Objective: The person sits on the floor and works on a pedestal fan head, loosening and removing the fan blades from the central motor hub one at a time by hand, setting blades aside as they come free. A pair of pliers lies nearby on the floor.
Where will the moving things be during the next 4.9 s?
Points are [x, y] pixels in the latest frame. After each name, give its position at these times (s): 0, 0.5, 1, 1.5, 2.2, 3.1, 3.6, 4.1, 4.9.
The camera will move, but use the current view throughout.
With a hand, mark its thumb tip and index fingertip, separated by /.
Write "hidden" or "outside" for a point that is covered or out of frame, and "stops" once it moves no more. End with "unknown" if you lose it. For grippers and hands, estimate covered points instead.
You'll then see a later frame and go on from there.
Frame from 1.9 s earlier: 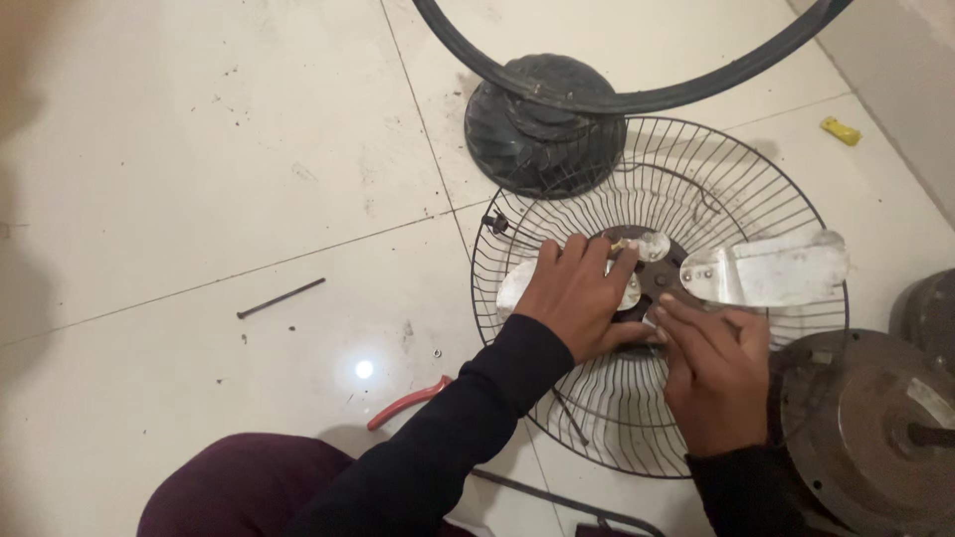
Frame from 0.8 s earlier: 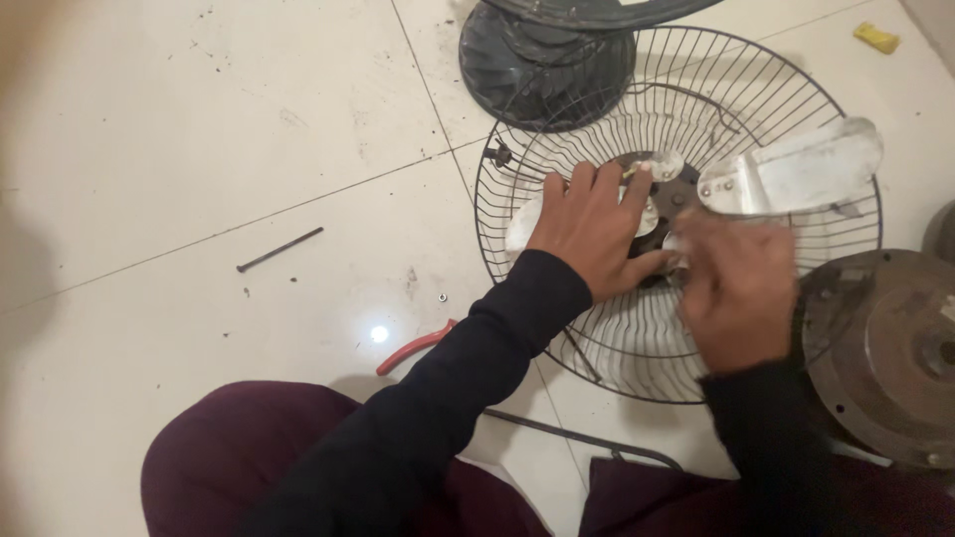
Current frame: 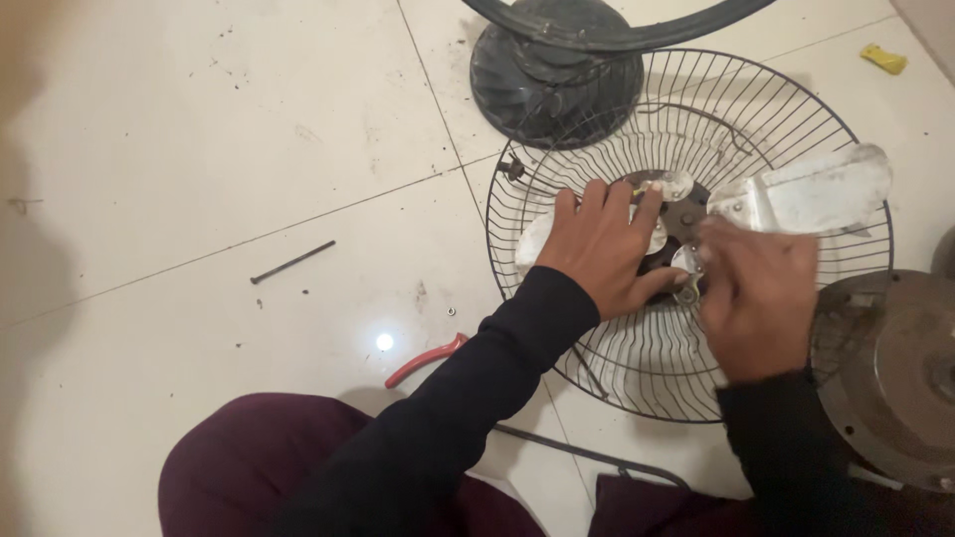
brown piece of sandpaper: [682, 251] [692, 251] [702, 250] [761, 209] hidden hidden hidden hidden hidden
right hand: [709, 252]/[699, 248] [712, 259]/[704, 234] [716, 270]/[707, 252] [768, 228]/[760, 216] [732, 244]/[726, 217] [736, 252]/[722, 220] [754, 242]/[736, 219] [760, 241]/[741, 215] [712, 239]/[706, 208]

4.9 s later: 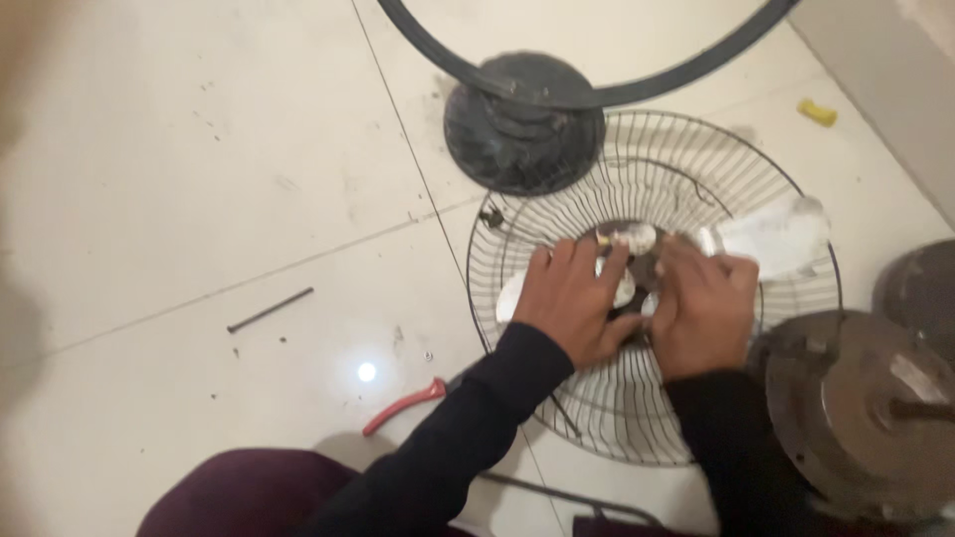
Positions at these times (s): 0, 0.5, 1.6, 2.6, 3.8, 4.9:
brown piece of sandpaper: hidden [761, 298] [721, 320] [655, 289] [649, 301] [710, 296]
left hand: [636, 323]/[621, 245] [628, 329]/[617, 241] [594, 295]/[559, 258] [590, 328]/[579, 256] [605, 327]/[580, 257] [612, 322]/[584, 255]
right hand: [676, 277]/[669, 248] [792, 295]/[759, 276] [725, 335]/[710, 318] [664, 314]/[660, 293] [652, 320]/[644, 301] [713, 314]/[716, 274]

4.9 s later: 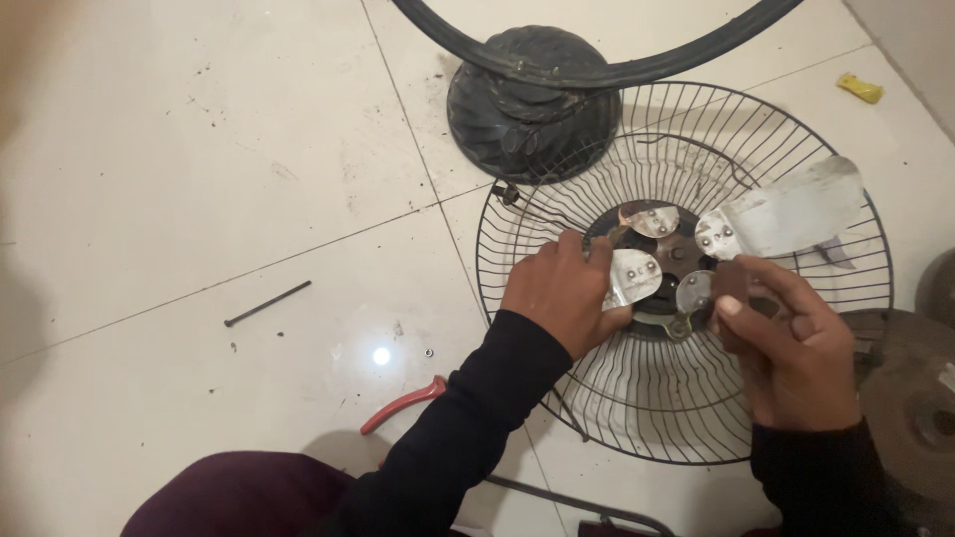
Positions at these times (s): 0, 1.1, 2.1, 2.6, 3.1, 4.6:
brown piece of sandpaper: [733, 291] [729, 279] [735, 259] stops
left hand: [625, 317]/[596, 246] [667, 319]/[615, 255] [616, 289]/[627, 250] [617, 281]/[632, 236] [613, 267]/[634, 239] [610, 270]/[636, 245]
right hand: [735, 310]/[740, 267] [691, 295]/[710, 248] [727, 299]/[713, 258] [750, 289]/[718, 252] [786, 289]/[728, 252] [800, 293]/[744, 253]

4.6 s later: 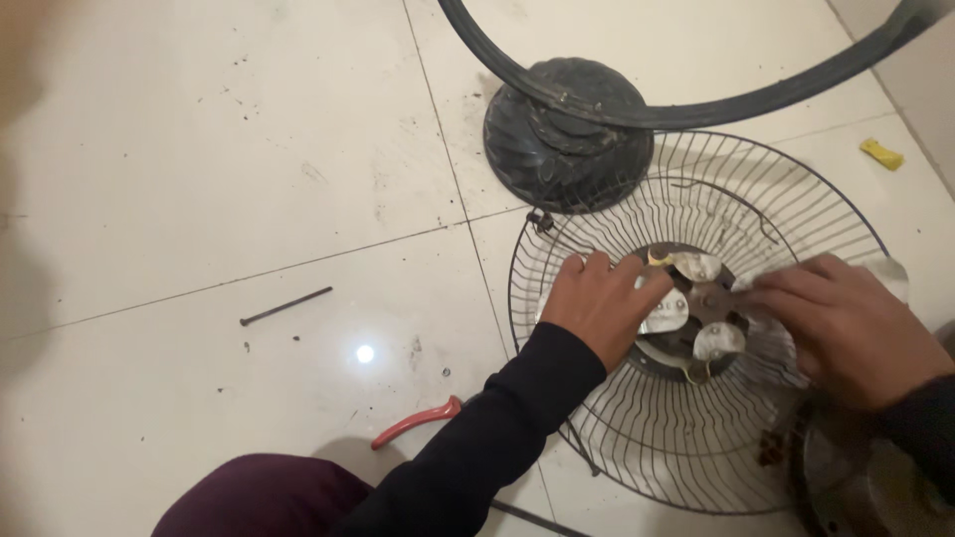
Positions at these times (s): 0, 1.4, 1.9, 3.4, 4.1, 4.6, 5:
fan head with metal blades and wire grille: [709, 301] [707, 309] [708, 310] [721, 313] stops
brown piece of sandpaper: [746, 298] [721, 308] [733, 292] [760, 303] [744, 332] [743, 315] [742, 324]
left hand: [624, 302]/[652, 280] [629, 302]/[661, 283] [629, 316]/[659, 296] [641, 335]/[661, 298] [645, 349]/[660, 306] [639, 340]/[652, 300] [641, 351]/[655, 302]
right hand: [807, 343]/[755, 299] [740, 341]/[722, 306] [733, 320]/[735, 298] [748, 302]/[768, 302] [744, 316]/[755, 309] [744, 306]/[759, 313] [737, 318]/[752, 315]

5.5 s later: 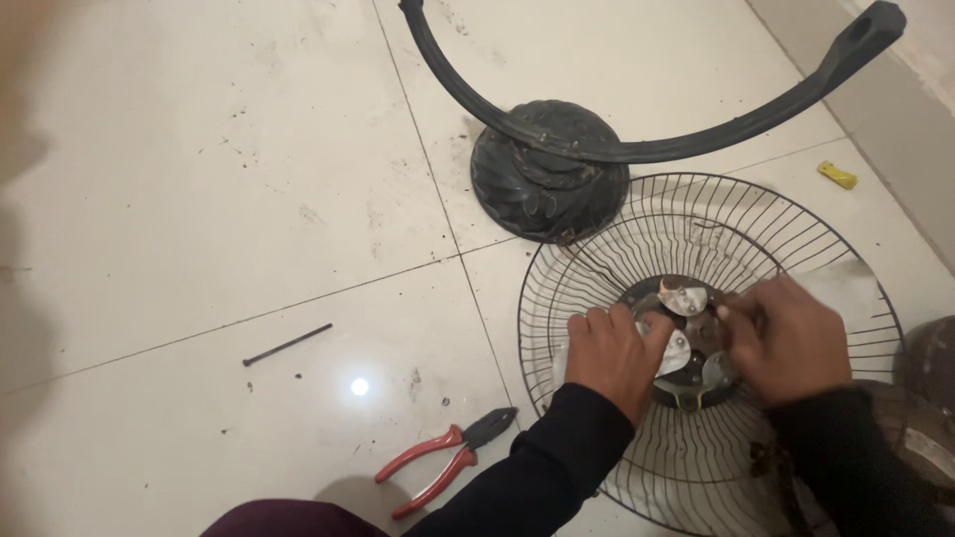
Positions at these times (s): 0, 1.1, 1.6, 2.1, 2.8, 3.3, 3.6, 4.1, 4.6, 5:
fan head with metal blades and wire grille: [703, 333] [709, 344] [706, 338] [707, 343] [712, 341] [714, 344] [717, 344] [721, 347] [730, 347] [734, 354]
brown piece of sandpaper: [725, 307] [722, 313] [741, 331] [709, 317] [730, 323] [736, 329] [728, 320] [742, 330] [762, 346] [765, 355]
left hand: [632, 369]/[645, 319] [632, 364]/[648, 329] [625, 358]/[643, 326] [631, 352]/[648, 321] [637, 361]/[651, 324] [636, 364]/[655, 328] [639, 360]/[656, 329] [642, 354]/[662, 325] [648, 367]/[664, 335] [655, 371]/[667, 337]
right hand: [729, 318]/[744, 320] [723, 322]/[738, 322] [751, 342]/[755, 335] [723, 331]/[729, 318] [737, 337]/[748, 332] [742, 341]/[746, 335] [745, 344]/[750, 327] [750, 343]/[750, 324] [761, 360]/[772, 340] [759, 361]/[776, 347]

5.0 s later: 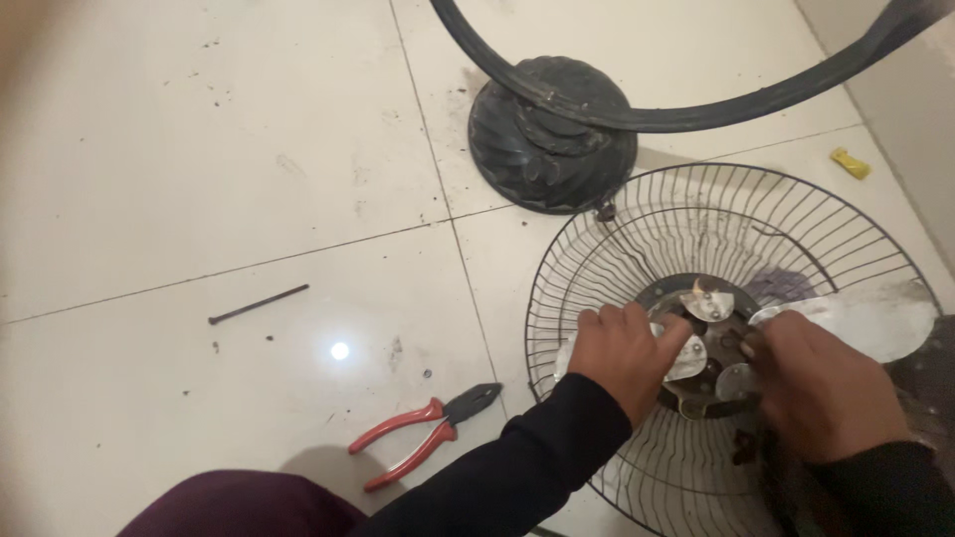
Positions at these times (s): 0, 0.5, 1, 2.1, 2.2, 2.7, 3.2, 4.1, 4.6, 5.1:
fan head with metal blades and wire grille: [725, 342] [724, 341] [707, 343] [689, 284] [686, 273] [689, 287] [685, 285] [689, 291] stops
brown piece of sandpaper: [757, 345] [749, 327] [947, 421] [845, 385] [826, 366] [752, 287] [736, 289] [742, 332] [751, 319] hidden
left hand: [643, 354]/[660, 321] [643, 358]/[659, 320] [626, 364]/[640, 324] [641, 354]/[606, 330] [674, 351]/[632, 340] [685, 316]/[687, 318] [675, 325]/[648, 313] [698, 307]/[667, 327] [651, 311]/[610, 331] [556, 248]/[524, 245]
right hand: [750, 350]/[768, 337] [753, 325]/[769, 319] outside/[937, 383] [877, 352]/[869, 331] [848, 323]/[848, 316] [742, 301]/[747, 260] [704, 314]/[727, 276] [704, 311]/[725, 311] [714, 314]/[721, 302] [876, 336]/[876, 349]

